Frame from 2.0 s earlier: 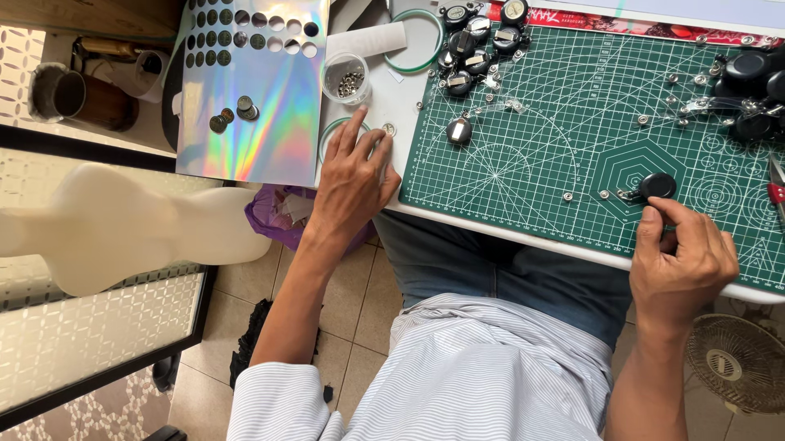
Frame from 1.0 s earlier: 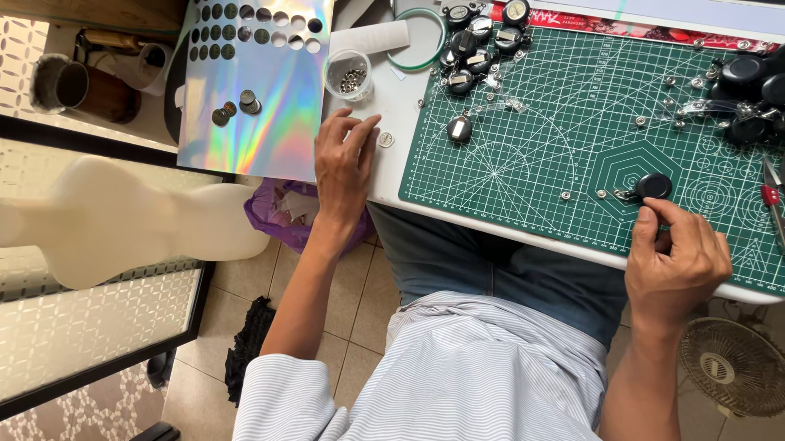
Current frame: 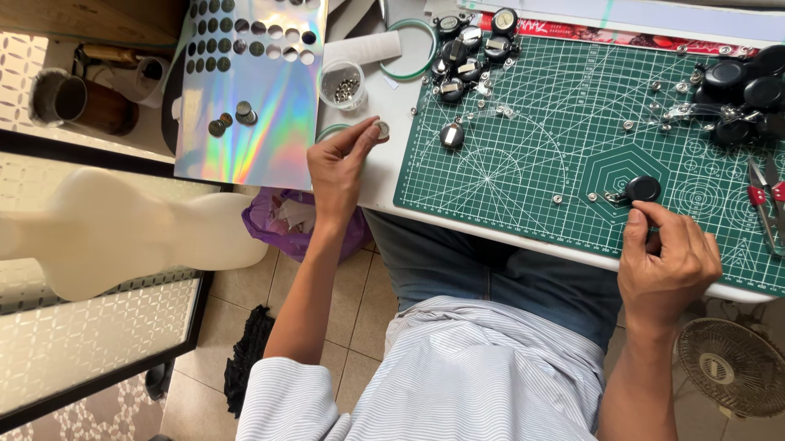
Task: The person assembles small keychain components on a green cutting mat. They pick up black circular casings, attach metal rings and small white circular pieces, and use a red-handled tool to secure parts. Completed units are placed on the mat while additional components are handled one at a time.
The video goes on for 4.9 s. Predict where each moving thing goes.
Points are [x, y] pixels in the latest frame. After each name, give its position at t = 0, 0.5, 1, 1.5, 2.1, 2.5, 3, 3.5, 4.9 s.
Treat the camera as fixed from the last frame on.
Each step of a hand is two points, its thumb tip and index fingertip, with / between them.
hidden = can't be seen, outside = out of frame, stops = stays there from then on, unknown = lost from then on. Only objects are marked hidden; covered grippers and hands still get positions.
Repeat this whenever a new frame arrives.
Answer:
small white disc: [381, 130] [355, 136] [363, 138] [363, 128] [367, 128] stops
plain black badge reel: [643, 189] [643, 189] [643, 189] [643, 189] [643, 189] [643, 189] [643, 189] [643, 189] [649, 220]
left hand: [375, 132]/[376, 119] [345, 129]/[357, 128] [359, 131]/[367, 124] [363, 133]/[361, 119] [365, 132]/[371, 110] [375, 124]/[378, 105] [391, 138]/[400, 149] [560, 193]/[560, 184] [619, 234]/[633, 194]
right hand: [640, 215]/[638, 215] [642, 220]/[641, 217] [639, 211]/[636, 213] [641, 217]/[641, 217] [639, 213]/[639, 214] [639, 214]/[637, 215] [633, 219]/[650, 228] [681, 242]/[654, 250] [609, 233]/[655, 216]

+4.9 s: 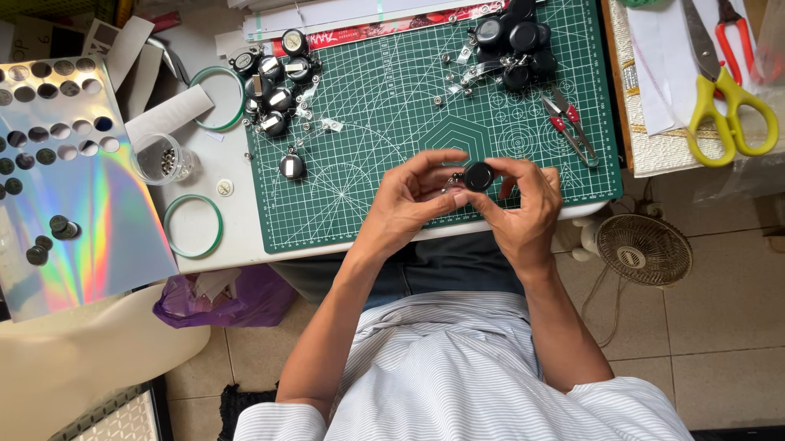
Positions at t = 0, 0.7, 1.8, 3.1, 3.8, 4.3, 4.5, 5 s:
plain black badge reel: [478, 176] [429, 183] [390, 166] [402, 168] stops
red-handled thread snips: [565, 119] [562, 121] [468, 169] [453, 180] stops
left hand: [462, 197]/[462, 158] [407, 172]/[444, 162] [365, 147]/[418, 156] [381, 146]/[429, 172] [382, 144]/[425, 173] stops
right hand: [460, 198]/[489, 168] [555, 148]/[578, 122] [467, 156]/[460, 148] [431, 194]/[433, 152] [430, 194]/[431, 153] [433, 194]/[435, 150] stops

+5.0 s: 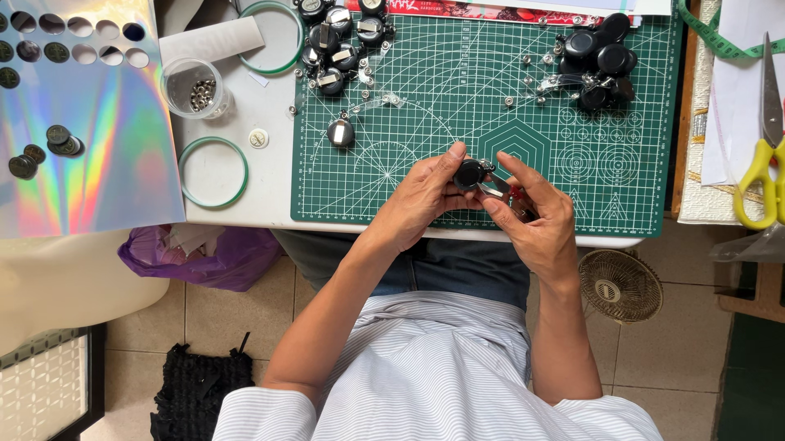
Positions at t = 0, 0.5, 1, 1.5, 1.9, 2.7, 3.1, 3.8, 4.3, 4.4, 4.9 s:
plain black badge reel: [469, 173] [468, 172] [467, 172] [470, 168] [472, 170] [500, 182] [499, 185] [493, 190] stops
red-handled thread snips: [513, 196] [512, 195] [514, 195] [528, 199] [537, 204] [537, 203] [534, 207] [529, 213] stops
left hand: [455, 146]/[480, 183] [454, 146]/[480, 181] [453, 145]/[481, 183] [450, 144]/[489, 167] [452, 147]/[491, 164] [479, 171]/[492, 150] [472, 167]/[478, 154] [481, 186]/[492, 160] [479, 187]/[488, 170] stops
right hand: [485, 203]/[501, 158] [484, 201]/[502, 156] [485, 199]/[504, 157] [497, 204]/[513, 176] [513, 190]/[511, 188] [487, 199]/[511, 167] [489, 203]/[508, 168] [485, 206]/[499, 169] stops

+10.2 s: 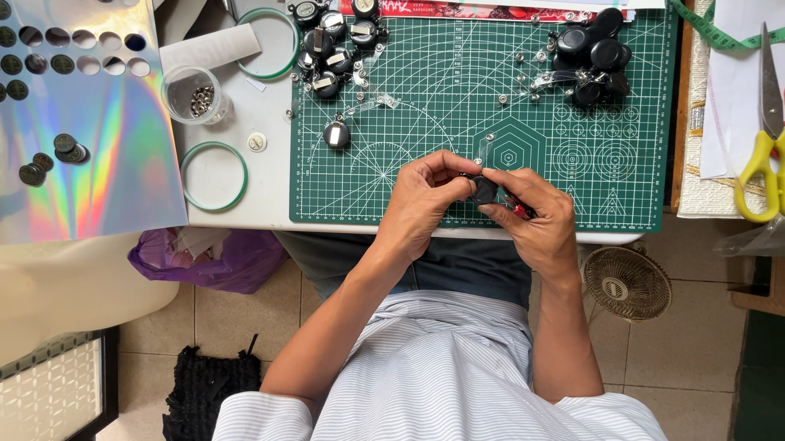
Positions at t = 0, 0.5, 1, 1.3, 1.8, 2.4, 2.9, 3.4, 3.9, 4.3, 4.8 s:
plain black badge reel: [483, 190] [483, 188] [482, 187] [481, 188] [487, 185] [488, 190] [486, 191] [485, 193] [488, 188] [483, 188] [451, 188]
red-handled thread snips: [520, 209] [520, 208] [522, 209] [522, 209] [526, 205] [526, 208] [524, 209] [524, 209] [524, 206] [521, 204] [498, 203]
left hand: [471, 186]/[478, 170] [470, 185]/[477, 168] [440, 167]/[439, 135] [423, 156]/[451, 153] [472, 181]/[480, 162] [475, 189]/[484, 177] [475, 190]/[482, 181] [476, 190]/[479, 182] [466, 176]/[481, 169] [437, 166]/[441, 159] [416, 187]/[439, 168]
right hand: [476, 210]/[484, 171] [477, 209]/[485, 168] [478, 208]/[487, 167] [480, 210]/[488, 168] [489, 206]/[500, 170] [484, 209]/[496, 173] [483, 212]/[491, 178] [481, 212]/[490, 178] [484, 210]/[494, 172] [477, 207]/[483, 171] [465, 211]/[465, 171]

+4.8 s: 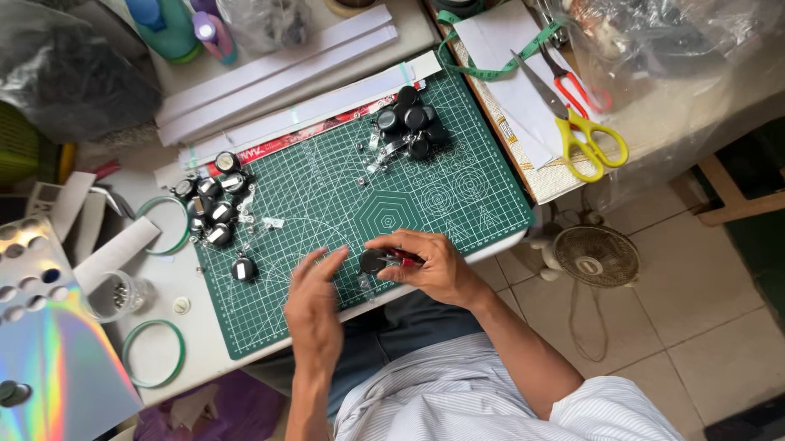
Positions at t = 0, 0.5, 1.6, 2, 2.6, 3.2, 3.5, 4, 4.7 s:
plain black badge reel: [372, 261] [352, 187] [379, 112] stops
red-handled thread snips: [406, 258] [425, 256] [421, 242] [391, 227] [400, 229] [411, 223] [430, 206] [375, 237] [374, 248]
black badge reel with white label and metal clip: [244, 269] [244, 269] [244, 269] [224, 266] [263, 264] [324, 228] [325, 228] [328, 236] [329, 236]
left hand: [334, 278]/[343, 254] [362, 207]/[345, 179] [285, 294]/[272, 287] [244, 272]/[216, 251] [231, 261]/[270, 246] [316, 236]/[316, 213] [301, 235]/[327, 211] [302, 237]/[333, 221] [305, 235]/[332, 219]
right hand: [380, 280]/[368, 245] [400, 266]/[389, 231] [396, 248]/[387, 231] [363, 236]/[362, 215] [374, 237]/[372, 215] [415, 207]/[392, 210] [435, 210]/[412, 201] [359, 240]/[353, 220] [348, 250]/[342, 221]

